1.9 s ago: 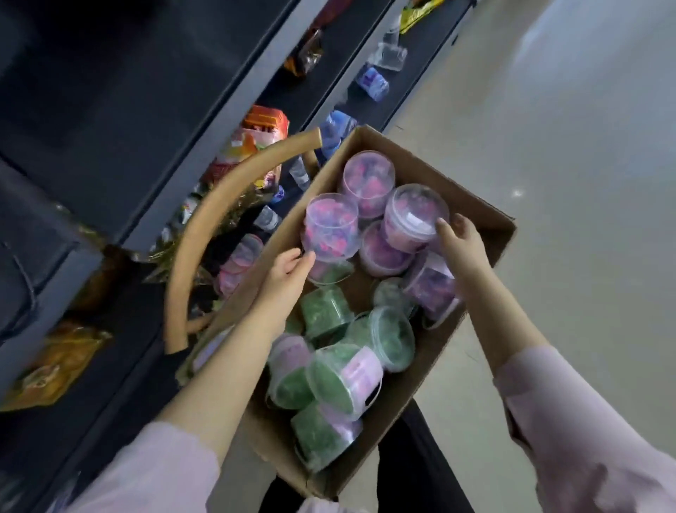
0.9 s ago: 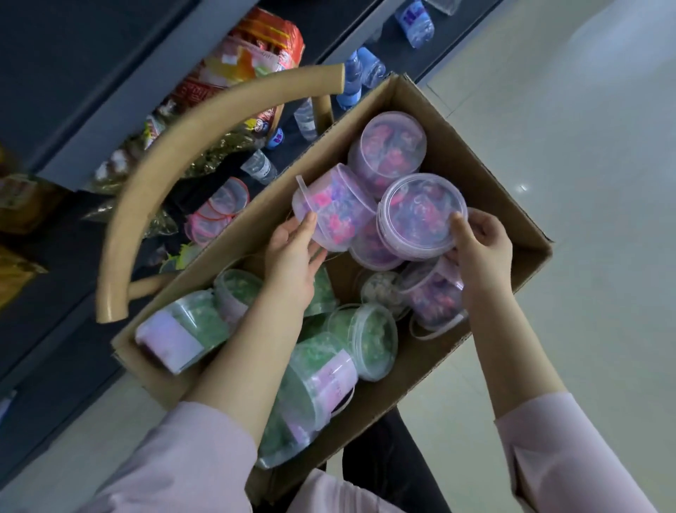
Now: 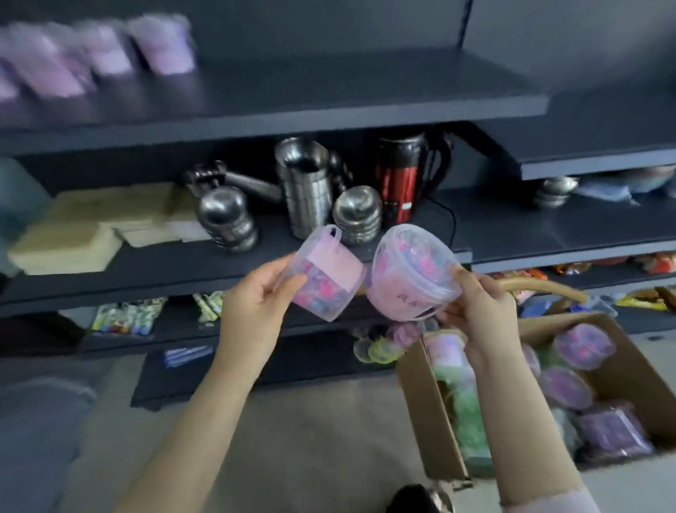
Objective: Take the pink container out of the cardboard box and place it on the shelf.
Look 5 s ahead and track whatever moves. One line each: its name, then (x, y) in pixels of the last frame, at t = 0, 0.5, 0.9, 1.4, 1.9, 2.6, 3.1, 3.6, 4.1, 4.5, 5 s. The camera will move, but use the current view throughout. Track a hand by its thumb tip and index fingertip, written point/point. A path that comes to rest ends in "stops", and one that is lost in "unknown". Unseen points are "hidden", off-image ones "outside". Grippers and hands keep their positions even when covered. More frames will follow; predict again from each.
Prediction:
pink laundry pod tub: (325, 273) (58, 110) (88, 54) (66, 47) (65, 30) (61, 27) (66, 31) (63, 32) (12, 17) hidden hidden
pink laundry pod tub: (412, 273) (189, 94) (183, 49) (147, 40) (153, 38) (127, 29) (139, 34) (124, 28) (87, 12) hidden hidden
left hand: (304, 275)/(307, 253) (28, 116)/(13, 77) (70, 57)/(66, 29) (63, 47)/(60, 51) (82, 45)/(88, 36) (78, 44)/(92, 33) (80, 45)/(88, 31) (74, 43)/(88, 24) (219, 67)/(240, 48) (437, 287)/(456, 276) (513, 315)/(524, 315)
right hand: (453, 267)/(451, 282) (244, 73)/(247, 90) (220, 24)/(229, 46) (178, 27)/(194, 22) (186, 24)/(211, 20) (168, 10)/(198, 20) (186, 23)/(208, 15) (176, 25)/(183, 19) (329, 52)/(337, 39) (580, 382)/(572, 367) (654, 431)/(655, 419)

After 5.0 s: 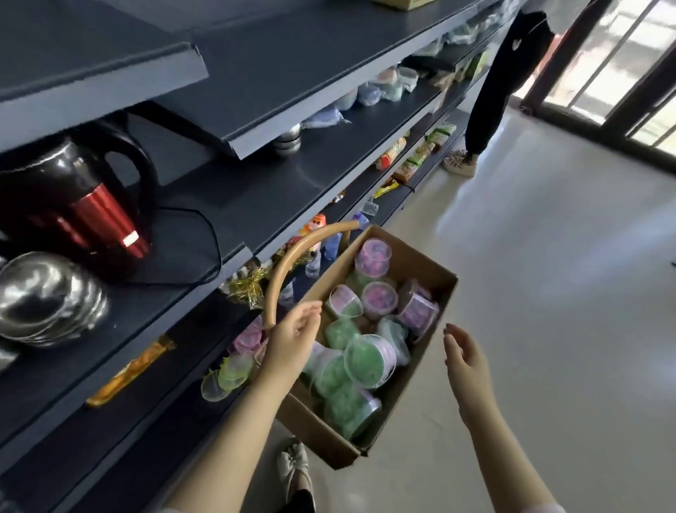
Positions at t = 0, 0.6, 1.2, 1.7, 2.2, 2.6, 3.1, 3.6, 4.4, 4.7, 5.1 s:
pink laundry pod tub: (379, 299) (379, 299) (379, 299) (372, 287) (342, 291) (340, 298) (336, 310) (200, 425) hidden hidden hidden
pink laundry pod tub: (418, 313) (418, 313) (412, 308) (406, 305) (375, 295) (372, 305) (380, 295) (309, 353) hidden hidden hidden
left hand: (316, 313)/(325, 305) (365, 293)/(366, 291) (375, 293)/(363, 301) (363, 282)/(361, 282) (331, 288)/(328, 286) (331, 297)/(321, 299) (319, 312)/(318, 315) (159, 464)/(170, 467) unknown
right hand: (446, 335)/(442, 324) (427, 301)/(433, 296) (430, 298)/(431, 289) (421, 295)/(419, 284) (382, 302)/(381, 287) (373, 296)/(385, 292) (386, 289)/(392, 282) (327, 352)/(328, 335) unknown

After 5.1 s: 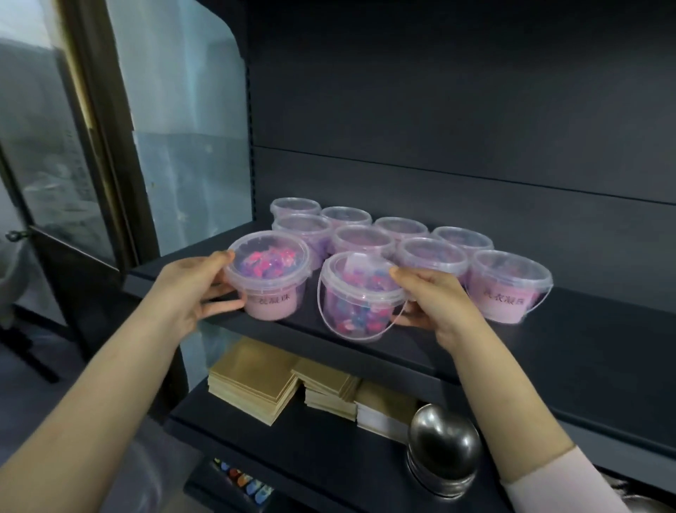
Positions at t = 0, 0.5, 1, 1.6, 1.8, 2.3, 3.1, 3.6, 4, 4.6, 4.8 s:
pink laundry pod tub: (268, 274) (249, 257) (232, 249) stops
pink laundry pod tub: (362, 294) (358, 298) (353, 287) (351, 286) (351, 282) (354, 282) (350, 279) (353, 266) stops
left hand: (236, 253)/(233, 260) (228, 251)/(241, 238) (216, 240)/(228, 234) (211, 236)/(216, 230) (210, 236)/(221, 230) (212, 239)/(222, 230) (207, 240)/(224, 225) (259, 282)/(276, 259) outside unknown
right hand: (390, 267)/(385, 273) (339, 267)/(338, 258) (299, 274)/(306, 256) (277, 264)/(289, 253) (279, 261)/(290, 250) (296, 263)/(298, 254) (294, 257)/(296, 250) (439, 330)/(427, 307) unknown

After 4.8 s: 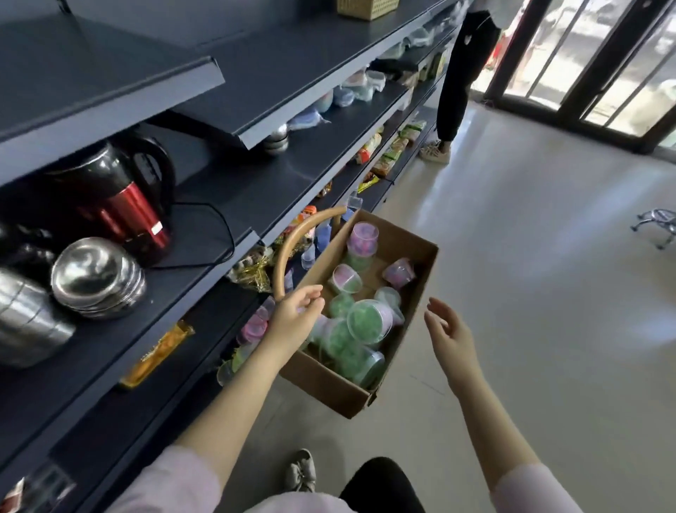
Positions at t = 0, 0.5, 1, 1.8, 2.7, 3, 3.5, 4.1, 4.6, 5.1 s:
pink laundry pod tub: (363, 239) (363, 239) (363, 239) (364, 244) (106, 385) hidden hidden hidden hidden hidden
pink laundry pod tub: (398, 273) (398, 273) (399, 267) (397, 266) (225, 294) outside hidden hidden hidden hidden
left hand: (320, 299)/(325, 288) (350, 253)/(351, 246) (358, 234)/(350, 235) (364, 233)/(354, 236) (37, 416)/(57, 394) unknown
right hand: (426, 313)/(425, 298) (418, 251)/(424, 244) (398, 257)/(413, 256) (395, 259)/(406, 254) (252, 276)/(247, 252) outside unknown

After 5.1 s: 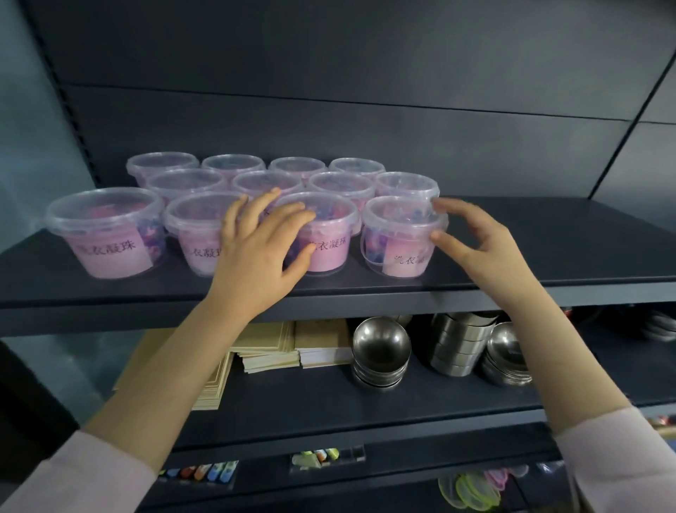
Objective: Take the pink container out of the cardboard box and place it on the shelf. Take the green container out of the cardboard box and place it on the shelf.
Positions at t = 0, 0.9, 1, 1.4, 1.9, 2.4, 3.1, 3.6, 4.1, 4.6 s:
pink laundry pod tub: (402, 235) (393, 227) (394, 227) (392, 228) (386, 228) (385, 227) (486, 221) hidden hidden hidden
left hand: (307, 242)/(303, 212) (305, 235)/(292, 210) (304, 234)/(291, 209) (297, 236)/(291, 207) (295, 228)/(290, 211) (296, 229)/(298, 212) (516, 237)/(517, 202) outside outside outside/(639, 501)
right hand: (429, 235)/(428, 207) (408, 230)/(402, 214) (412, 230)/(405, 216) (412, 230)/(404, 216) (405, 231)/(403, 214) (404, 228)/(402, 215) outside outside outside outside

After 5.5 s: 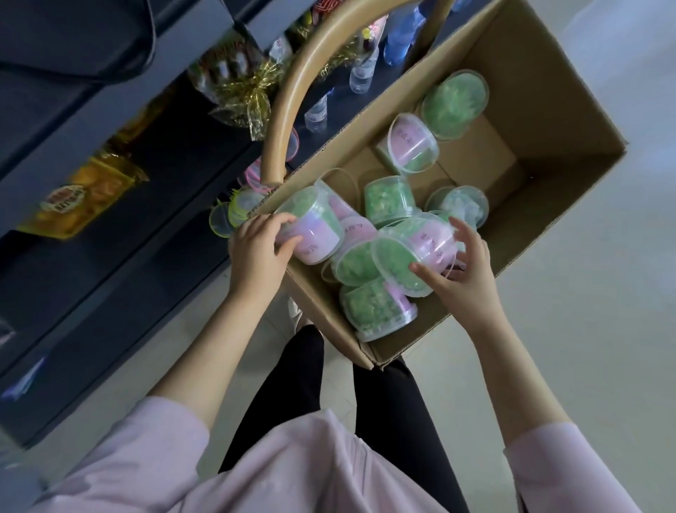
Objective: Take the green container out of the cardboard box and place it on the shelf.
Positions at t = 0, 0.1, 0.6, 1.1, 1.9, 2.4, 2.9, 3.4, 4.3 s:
green laundry pod tub: (311, 224) (314, 225) (272, 256) hidden hidden hidden hidden hidden hidden
green laundry pod tub: (414, 254) (418, 256) (467, 216) hidden hidden hidden hidden hidden hidden
left hand: (296, 238)/(290, 221) (301, 232)/(294, 218) (229, 276)/(215, 245) unknown
right hand: (410, 263)/(446, 217) (413, 262)/(453, 216) (564, 198)/(529, 161) unknown

